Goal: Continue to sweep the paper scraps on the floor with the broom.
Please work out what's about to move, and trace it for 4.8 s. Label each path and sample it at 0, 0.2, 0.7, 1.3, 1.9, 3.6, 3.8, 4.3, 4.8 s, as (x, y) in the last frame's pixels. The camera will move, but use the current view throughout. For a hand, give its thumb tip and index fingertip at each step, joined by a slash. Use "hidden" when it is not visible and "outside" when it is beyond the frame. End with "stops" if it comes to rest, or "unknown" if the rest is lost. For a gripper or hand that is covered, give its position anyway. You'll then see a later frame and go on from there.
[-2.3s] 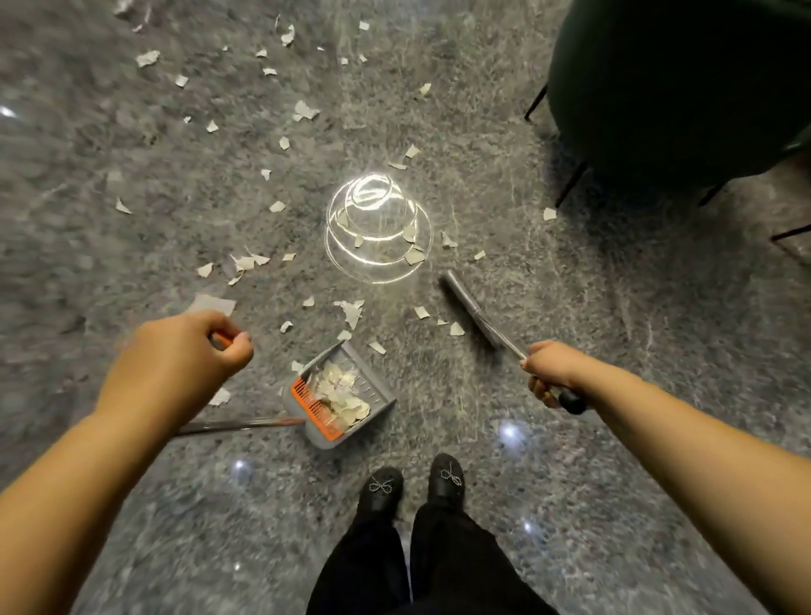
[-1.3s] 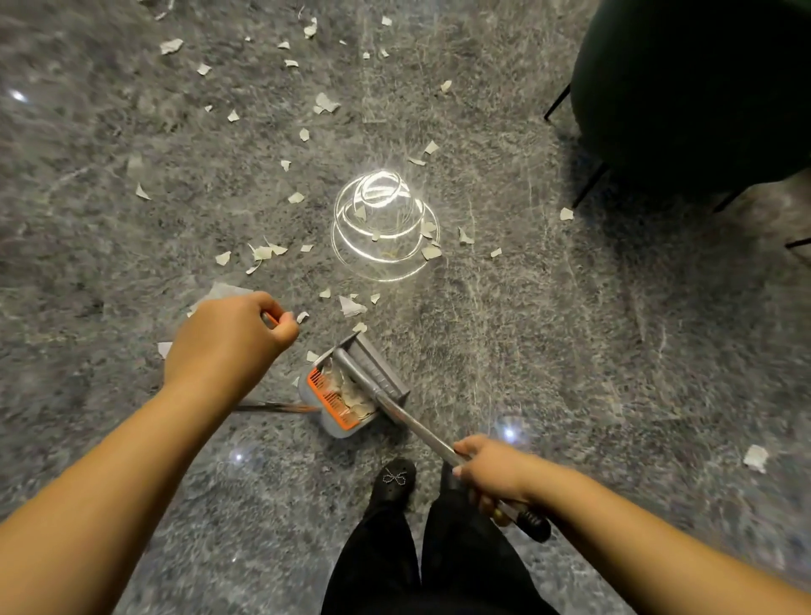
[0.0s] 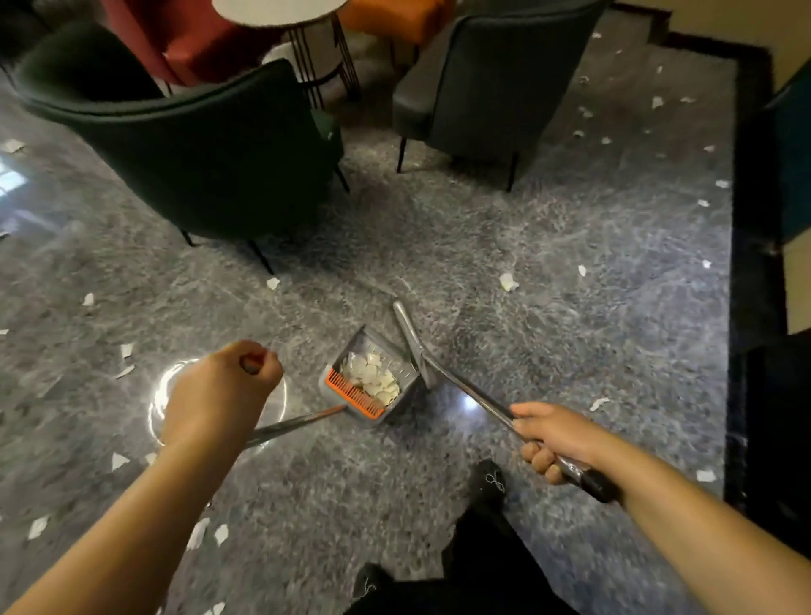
broom with metal handle: (428, 359) (491, 313) (550, 233) (560, 187) (651, 230) (777, 316) (728, 275) (614, 218) (570, 198)
gray dustpan with orange comb: (370, 374) (438, 313) (510, 218) (531, 146) (609, 168) (725, 207) (680, 198) (591, 161) (524, 147)
large white paper scrap: (508, 281) (508, 281) (508, 281) (508, 281) (508, 281) (508, 281) (508, 281) (623, 153) (567, 138)
narrow white paper scrap: (599, 403) (599, 403) (599, 403) (599, 403) (599, 403) (599, 403) (599, 390) (568, 343) (536, 295)
left hand: (262, 357)/(263, 370) (347, 285)/(346, 295) (434, 185)/(432, 196) (476, 117)/(477, 121) (552, 128)/(553, 131) (683, 136)/(663, 144) (629, 131)/(613, 138) (536, 102)/(523, 110) (472, 116)/(484, 99)
right hand: (508, 430)/(496, 420) (567, 376)/(559, 370) (619, 285)/(611, 277) (596, 223)/(593, 216) (689, 269)/(687, 263) (774, 366)/(780, 351) (726, 317)/(723, 313) (622, 250)/(612, 253) (591, 231)/(585, 230)

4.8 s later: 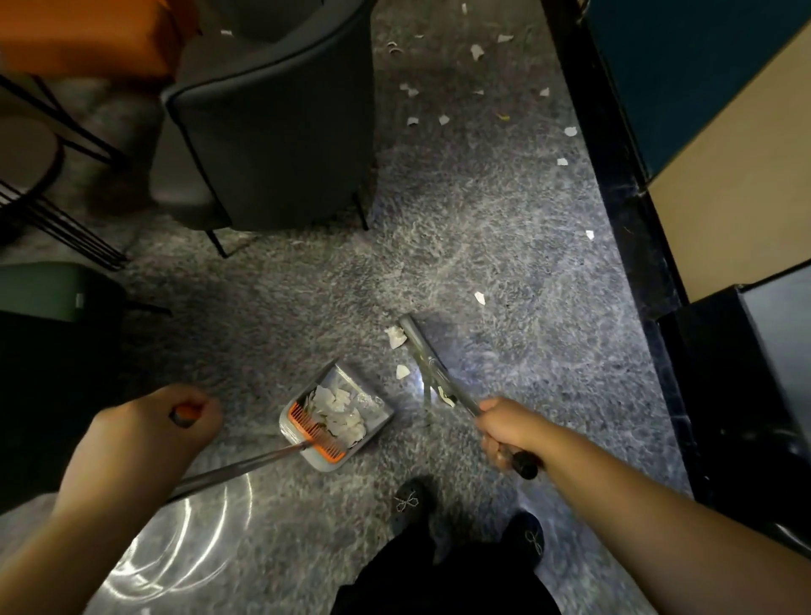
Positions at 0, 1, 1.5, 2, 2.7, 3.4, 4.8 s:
broom with metal handle: (437, 372) (393, 377) (384, 334) (367, 366) (336, 422) (351, 382) (535, 209)
gray dustpan with orange comb: (335, 416) (289, 411) (265, 428) (271, 435) (284, 458) (300, 423) (497, 177)
large white paper scrap: (395, 336) (337, 343) (327, 344) (336, 375) hidden hidden hidden
narrow white paper scrap: (446, 397) (387, 398) (369, 395) (369, 395) hidden hidden hidden
left hand: (216, 412)/(219, 391) (193, 398)/(194, 407) (178, 410)/(175, 424) (199, 391)/(198, 399) (224, 406)/(227, 414) (201, 406)/(204, 412) (466, 135)/(462, 144)
right hand: (484, 426)/(476, 426) (432, 434)/(422, 426) (438, 389)/(435, 378) (436, 407)/(427, 389) (390, 471)/(387, 454) (440, 451)/(432, 434) (582, 245)/(572, 250)

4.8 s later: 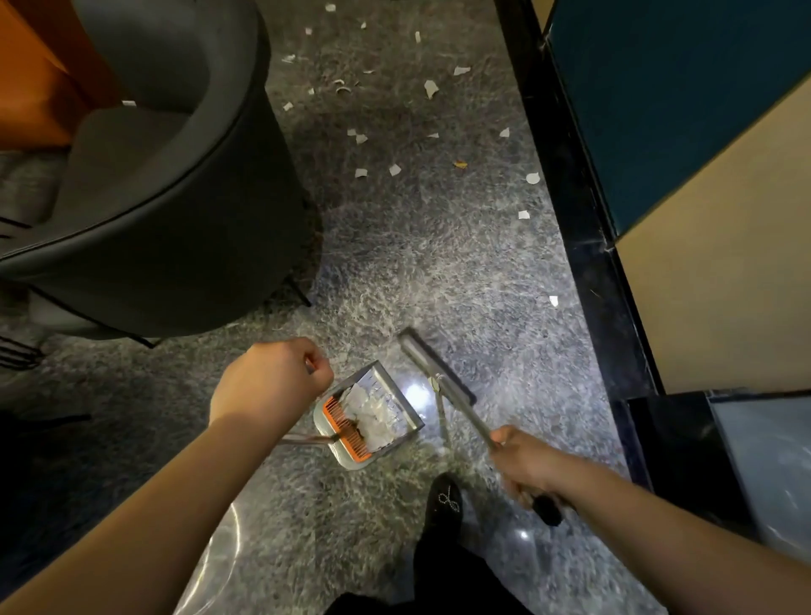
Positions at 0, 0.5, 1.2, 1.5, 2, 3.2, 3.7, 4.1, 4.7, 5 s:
broom with metal handle: (447, 384) (391, 400) (514, 266) (613, 218) (672, 187) (568, 98) (591, 57) (587, 33) outside outside
gray dustpan with orange comb: (366, 415) (362, 404) (464, 269) (556, 201) (620, 154) (541, 74) (503, 26) (506, 0) outside outside
round white paper scrap: (532, 178) (532, 178) (532, 178) (532, 178) (532, 178) (532, 178) (532, 178) (532, 178) (462, 135) (421, 125)
left hand: (324, 358)/(320, 368) (307, 346)/(309, 356) (390, 235)/(390, 247) (495, 171)/(492, 179) (612, 95)/(599, 104) (496, 48)/(492, 51) (459, 1)/(457, 4) outside outside outside
right hand: (498, 450)/(491, 442) (475, 458)/(461, 460) (575, 353)/(570, 341) (664, 288)/(661, 277) (703, 242)/(702, 242) (629, 143)/(617, 155) (619, 100)/(619, 91) (600, 69)/(606, 47) (518, 14)/outside outside

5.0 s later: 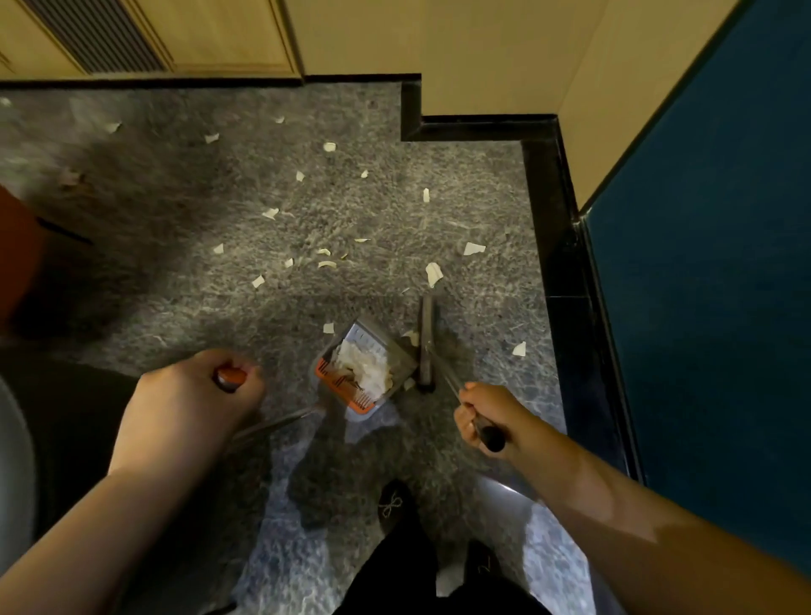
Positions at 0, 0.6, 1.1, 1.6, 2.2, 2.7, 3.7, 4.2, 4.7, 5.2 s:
broom with metal handle: (433, 351) (479, 305) (545, 299) (452, 245) (476, 166) (465, 146) (351, 214) (374, 321) (374, 365) (348, 294)
gray dustpan with orange comb: (364, 368) (350, 298) (443, 263) (400, 223) (368, 151) (385, 97) (302, 216) (331, 381) (336, 433) (318, 357)
angular white paper scrap: (473, 249) (473, 249) (473, 249) (473, 249) (473, 249) (453, 246) (348, 237) stops
left hand: (261, 374)/(255, 382) (263, 309)/(258, 318) (338, 269)/(327, 253) (311, 242)/(304, 243) (285, 163)/(282, 165) (323, 107)/(322, 111) (260, 289)/(263, 296) (350, 496)/(353, 498) (369, 568)/(371, 569) (348, 456)/(348, 451)
right hand: (466, 400)/(465, 391) (505, 374)/(500, 361) (555, 354)/(548, 355) (497, 278)/(491, 276) (506, 207)/(498, 212) (499, 175)/(493, 178) (421, 195)/(405, 204) (428, 267)/(411, 277) (420, 304)/(406, 316) (400, 242)/(389, 255)

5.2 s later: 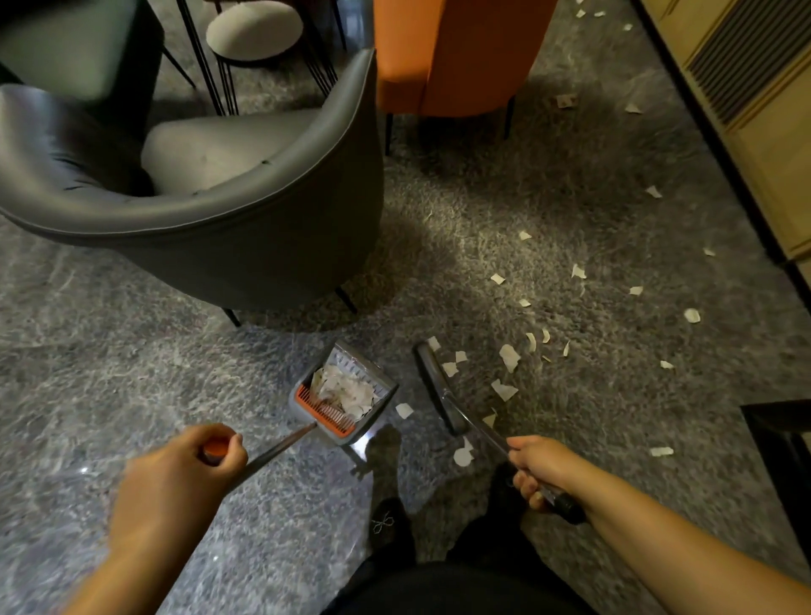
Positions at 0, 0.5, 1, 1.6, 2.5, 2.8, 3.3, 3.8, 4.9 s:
broom with metal handle: (449, 397) (564, 345) (505, 352) (389, 442) (535, 414) (598, 376) (621, 375) (587, 456) (677, 341)
gray dustpan with orange comb: (342, 393) (472, 342) (446, 341) (298, 431) (466, 401) (530, 378) (568, 362) (544, 399) (651, 333)
round white paper scrap: (463, 457) (463, 457) (463, 457) (485, 456) (538, 456) (579, 446) (579, 446) (561, 457) (592, 309)
large white paper scrap: (509, 358) (541, 342) (556, 338) (556, 338) (556, 338) (556, 338) (556, 338) (556, 338) hidden
left hand: (241, 444)/(237, 447) (370, 393)/(369, 394) (339, 402)/(333, 406) (175, 496)/(170, 504) (363, 455)/(364, 456) (435, 426)/(435, 428) (473, 390)/(469, 390) (445, 388)/(441, 384) (566, 340)/(560, 335)
right hand: (517, 454)/(505, 438) (631, 398)/(613, 387) (586, 409)/(571, 395) (466, 498)/(454, 476) (633, 477)/(608, 459) (689, 429)/(664, 414) (715, 447)/(691, 430) (657, 575)/(638, 542) (746, 411)/(722, 395)

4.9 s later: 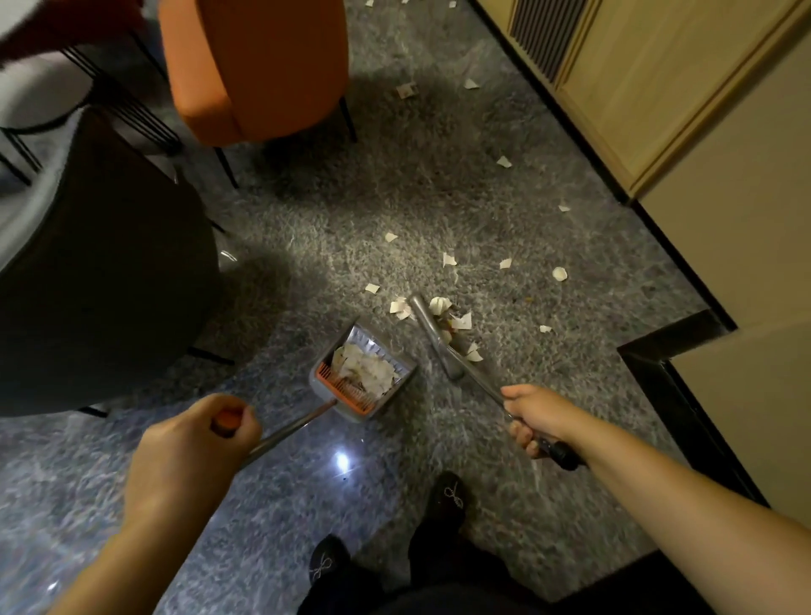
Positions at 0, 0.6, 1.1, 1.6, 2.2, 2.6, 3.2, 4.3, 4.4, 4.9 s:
broom with metal handle: (447, 347) (512, 316) (460, 303) (395, 257) (340, 248) (280, 260) (325, 256) (633, 398) (643, 410) (579, 329)
gray dustpan with orange comb: (362, 372) (370, 319) (305, 261) (265, 230) (247, 221) (245, 228) (294, 230) (542, 280) (545, 279) (519, 236)
round white paper scrap: (438, 306) (441, 329) (441, 329) (420, 315) (378, 311) hidden hidden hidden hidden hidden
left hand: (250, 417)/(245, 412) (265, 313)/(265, 306) (222, 215)/(219, 214) (211, 169)/(206, 172) (226, 155)/(225, 159) (224, 166)/(221, 170) (236, 188)/(233, 191) (451, 233)/(453, 232) (455, 230)/(450, 230) (423, 184)/(412, 182)
right hand: (509, 406)/(499, 390) (560, 378)/(553, 366) (472, 346)/(475, 339) (406, 302)/(401, 293) (355, 293)/(356, 286) (295, 313)/(303, 307) (349, 315)/(352, 306) (627, 472)/(626, 460) (635, 477)/(630, 463) (575, 382)/(575, 366)

